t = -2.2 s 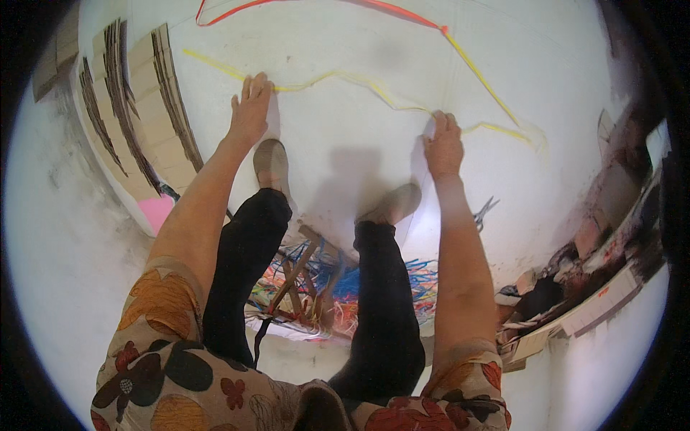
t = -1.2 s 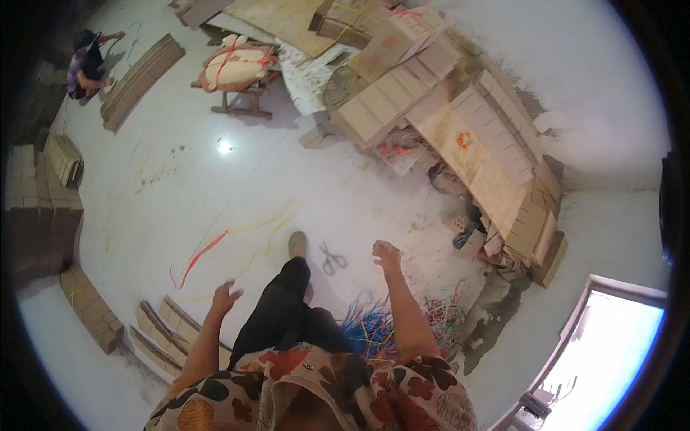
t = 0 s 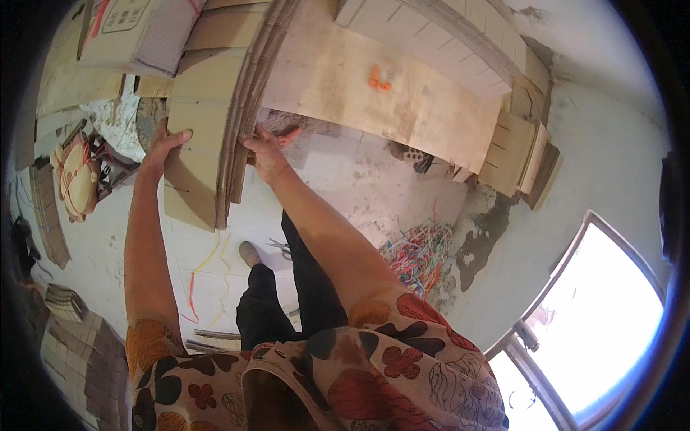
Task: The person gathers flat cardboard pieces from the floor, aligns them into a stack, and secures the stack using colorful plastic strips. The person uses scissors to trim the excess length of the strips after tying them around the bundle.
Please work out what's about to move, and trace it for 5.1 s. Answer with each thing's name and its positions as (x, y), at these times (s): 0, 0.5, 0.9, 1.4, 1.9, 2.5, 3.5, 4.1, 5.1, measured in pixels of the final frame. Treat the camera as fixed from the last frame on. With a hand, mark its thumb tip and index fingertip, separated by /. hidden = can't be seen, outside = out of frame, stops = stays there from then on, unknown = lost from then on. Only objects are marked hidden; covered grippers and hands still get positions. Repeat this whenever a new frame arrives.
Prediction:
large stack of slotted cardboard: (221, 97) (235, 150) (235, 165) (249, 160) (258, 145) (260, 202) (195, 378) (189, 396) (199, 337)
left hand: (186, 135)/(181, 114) (208, 243)/(195, 200) (205, 251)/(202, 209) (226, 246)/(211, 201) (235, 225)/(222, 186) (244, 288)/(224, 248) (242, 420)/(219, 406) (227, 419)/(214, 424) (226, 345)/(207, 334)
right hand: (243, 140)/(246, 125) (283, 163)/(261, 166) (274, 181)/(267, 176) (283, 181)/(273, 178) (288, 180)/(277, 178) (324, 193)/(315, 191) (207, 336)/(206, 324) (191, 365)/(189, 356) (201, 330)/(202, 326)

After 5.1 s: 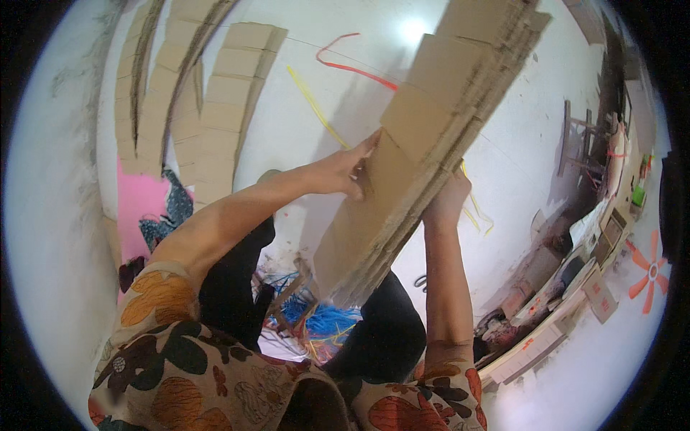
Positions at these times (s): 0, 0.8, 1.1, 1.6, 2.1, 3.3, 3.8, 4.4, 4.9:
large stack of slotted cardboard: (426, 140) (370, 137) (373, 141) (372, 139) (363, 138) (374, 148) (366, 151) stops
small stack of slotted cardboard: (231, 111) (231, 111) (231, 111) (231, 111) (231, 111) (231, 111) (231, 111) (222, 128) (214, 119)
left hand: (358, 201)/(378, 134) (362, 140)/(352, 96) (354, 134)/(341, 88) (369, 148)/(357, 92) (370, 148)/(355, 92) (370, 142)/(371, 119) (268, 112)/(246, 91) (243, 165)/(212, 143) (218, 162)/(213, 131)
right hand: (440, 162)/(433, 158) (394, 139)/(404, 132) (412, 145)/(419, 133) (407, 141)/(423, 126) (391, 137)/(408, 120) (361, 159)/(409, 149) (358, 155)/(403, 146) stops

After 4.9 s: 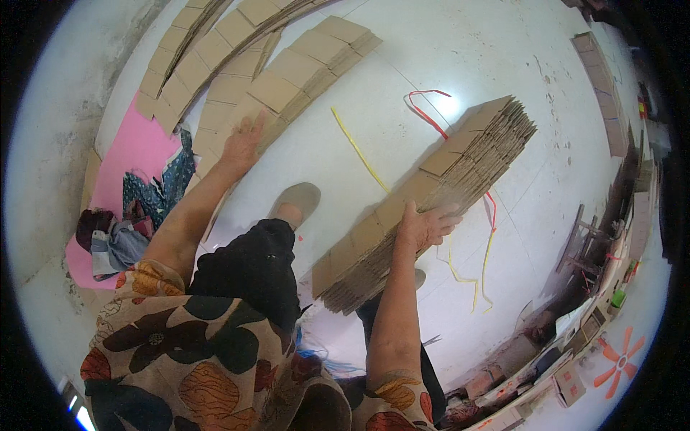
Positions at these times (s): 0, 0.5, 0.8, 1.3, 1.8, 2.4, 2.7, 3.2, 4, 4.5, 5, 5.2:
large stack of slotted cardboard: (420, 203) (419, 202) (422, 205) (429, 203) (435, 203) (428, 205) (429, 202) (442, 215) (397, 205) (391, 209) (388, 202) (388, 202)
small stack of slotted cardboard: (275, 97) (253, 92) (240, 86) (268, 80) (424, 137) (404, 178) hidden hidden hidden hidden hidden hidden
small stack of slotted cardboard: (210, 48) (210, 48) (210, 48) (210, 48) (210, 48) (210, 48) (210, 48) (210, 48) (210, 48) (202, 33) (204, 41) (200, 44)
left hand: (251, 148)/(263, 112) (229, 130)/(260, 112) (225, 119)/(248, 95) (272, 67)/(301, 24) (430, 139)/(459, 114) (400, 203)/(411, 153) (410, 215)/(419, 177) (428, 217)/(438, 194) (355, 193)/(365, 170) (198, 50)/(181, 34) (210, 62)/(194, 47) (203, 72)/(185, 53)
right hand: (411, 202)/(460, 208) (411, 203)/(459, 207) (412, 204)/(461, 209) (411, 204)/(458, 205) (408, 203)/(455, 202) (431, 206)/(466, 213) (444, 207)/(458, 198) (458, 221)/(470, 213) (383, 180)/(393, 178) (389, 184)/(396, 181) (390, 184)/(399, 181) unknown

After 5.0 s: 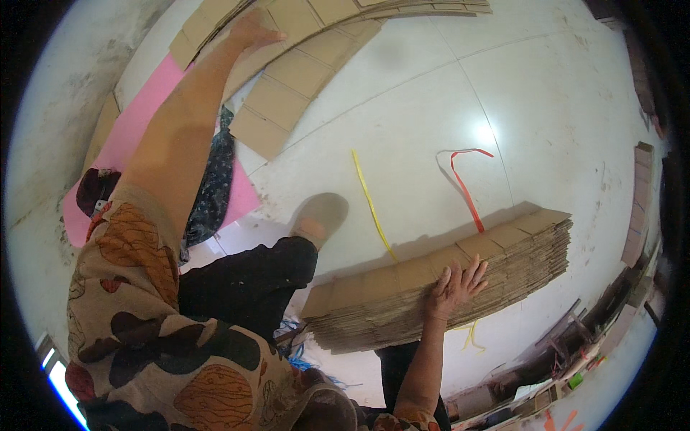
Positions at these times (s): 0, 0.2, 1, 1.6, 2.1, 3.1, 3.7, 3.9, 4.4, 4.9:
large stack of slotted cardboard: (440, 282) (440, 282) (441, 283) (444, 284) (444, 286) (451, 288) (453, 289) (453, 286) (456, 295) (449, 288)
small stack of slotted cardboard: (296, 22) (289, 24) (311, 49) (349, 83) (380, 93) (382, 74) (417, 98) (521, 170) (460, 257) (438, 262)
left hand: (282, 39)/(264, 9) (270, 49)/(251, 15) (276, 64)/(258, 32) (299, 95)/(284, 76) (382, 97)/(356, 23) (343, 75)/(343, 33) (414, 100)/(428, 49) (525, 170)/(544, 122) (399, 275)/(409, 259) (395, 296)/(410, 247)

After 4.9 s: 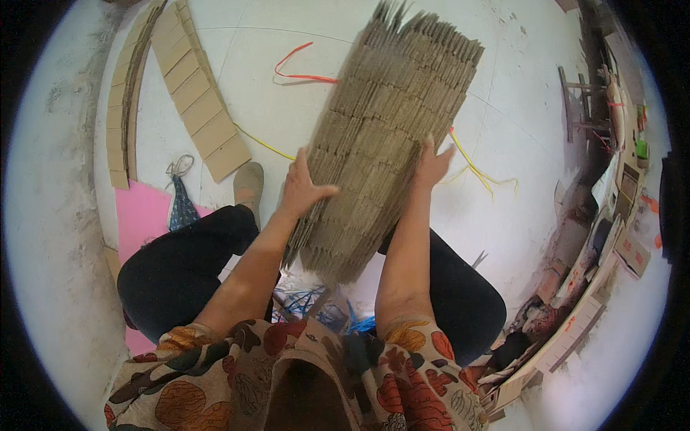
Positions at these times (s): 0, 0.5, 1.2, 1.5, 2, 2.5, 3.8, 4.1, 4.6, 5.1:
large stack of slotted cardboard: (375, 145) (360, 139) (352, 141) (354, 140) (352, 137) (367, 134) (351, 134) (357, 129) (357, 138) (393, 146)
thin stack of slotted cardboard: (196, 95) (196, 95) (196, 95) (213, 108) (210, 100) (290, 90) hidden hidden hidden hidden
left hand: (338, 189)/(309, 147) (330, 147)/(326, 129) (236, 119)/(225, 116) (216, 129)/(196, 135) (213, 108)/(206, 105) (272, 168)/(265, 142) (308, 129)/(303, 106) (327, 134)/(321, 111) (324, 150)/(321, 120) (289, 147)/(267, 20)
right hand: (430, 137)/(447, 136) (405, 138)/(422, 128) (300, 139)/(312, 134) (307, 134)/(320, 132) (303, 134)/(312, 130) (316, 132)/(316, 121) (390, 146)/(411, 136) (392, 137)/(402, 127) (401, 139)/(408, 124) (551, 138)/(561, 86)

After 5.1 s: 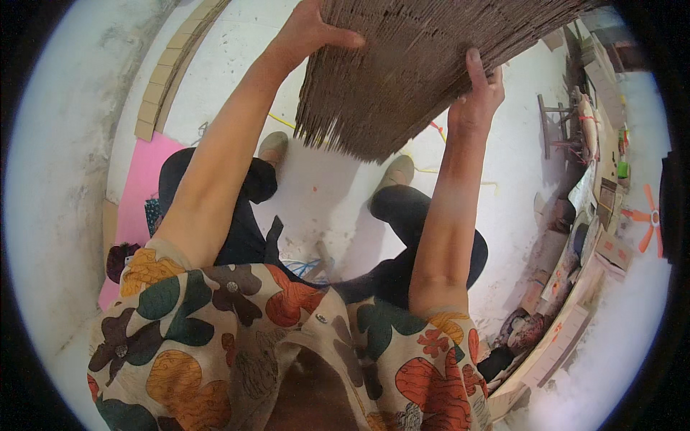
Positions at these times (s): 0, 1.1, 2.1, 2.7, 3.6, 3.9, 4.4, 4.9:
large stack of slotted cardboard: (404, 59) (389, 14) (324, 3) (386, 107) (355, 112) (359, 109) stops
left hand: (364, 46)/(363, 5) (313, 100)/(313, 66) (280, 78)/(275, 56) (368, 98)/(363, 80) (332, 123)/(323, 101) (330, 124)/(321, 102) stops
right hand: (471, 53)/(481, 43) (397, 106)/(413, 84) (364, 88)/(395, 63) (417, 112)/(417, 123) (376, 134)/(380, 144) (418, 90)/(424, 102) (433, 67)/(441, 65) (414, 56)/(423, 64)

